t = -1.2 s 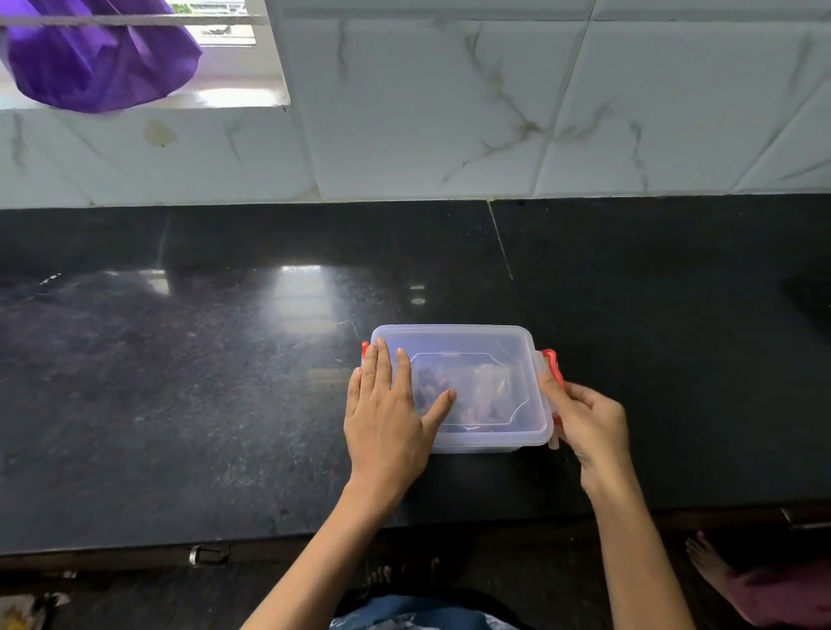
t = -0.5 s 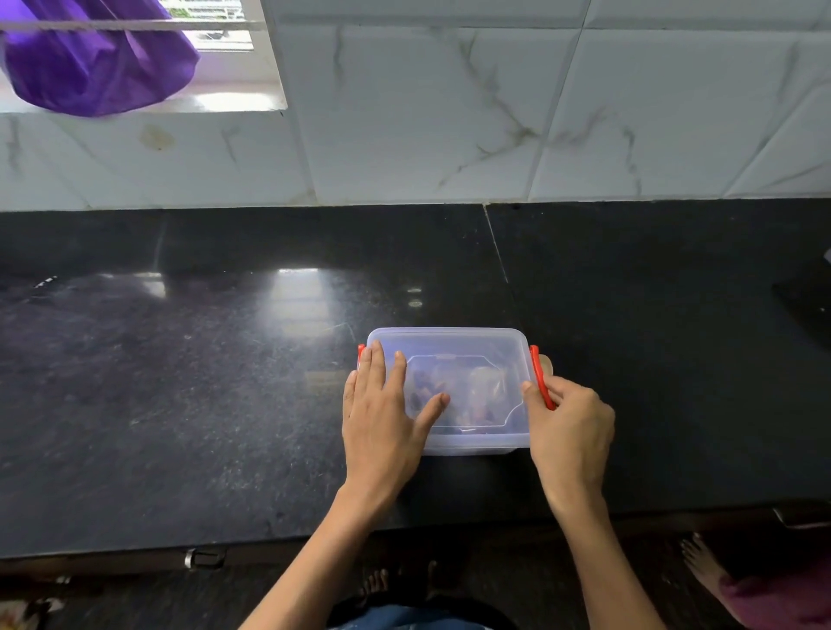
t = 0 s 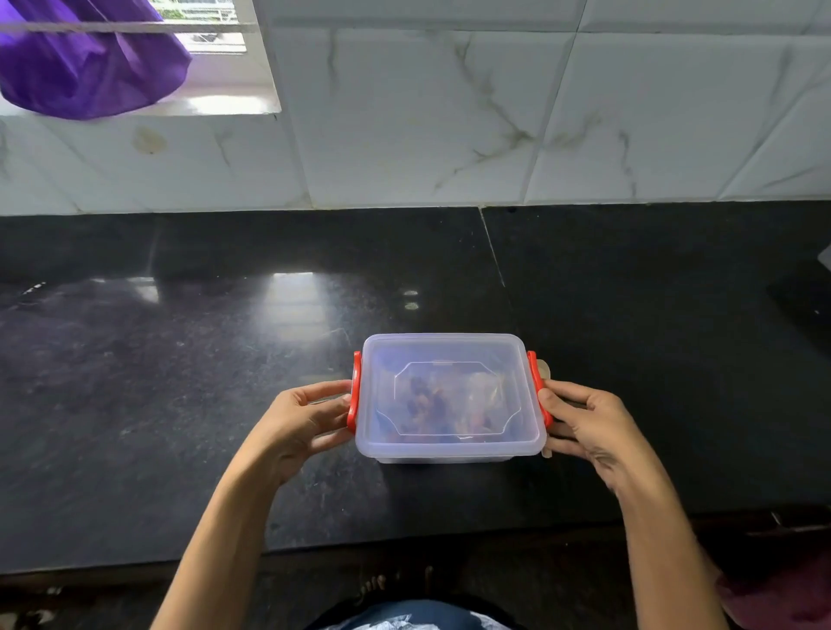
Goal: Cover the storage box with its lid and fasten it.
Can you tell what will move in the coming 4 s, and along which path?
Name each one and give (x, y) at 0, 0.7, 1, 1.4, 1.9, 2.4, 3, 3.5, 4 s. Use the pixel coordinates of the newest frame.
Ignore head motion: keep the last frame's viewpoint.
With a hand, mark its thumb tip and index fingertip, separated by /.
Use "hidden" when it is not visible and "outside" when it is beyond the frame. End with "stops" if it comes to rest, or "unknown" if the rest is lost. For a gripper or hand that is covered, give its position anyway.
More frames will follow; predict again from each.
clear lidded storage box with red latches: (449, 396) (373, 292) (354, 305) stops
beige spoon: (545, 396) (545, 396) (545, 396) (545, 396) (545, 396) (545, 396) (499, 342) (422, 309) (421, 310)
left hand: (357, 399)/(365, 386) (351, 359)/(354, 359) (359, 364)/(360, 366) (356, 362)/(359, 366) (441, 382)/(436, 399) (539, 411)/(530, 414) (496, 352)/(499, 353) (429, 326)/(430, 317) (433, 325)/(418, 315)
right hand: (539, 399)/(537, 380) (414, 211)/(401, 214) (365, 230)/(354, 233) (364, 234)/(354, 238) (494, 268)/(494, 253) (549, 406)/(557, 404) (501, 354)/(497, 350) (429, 323)/(426, 320) (431, 327)/(430, 319)

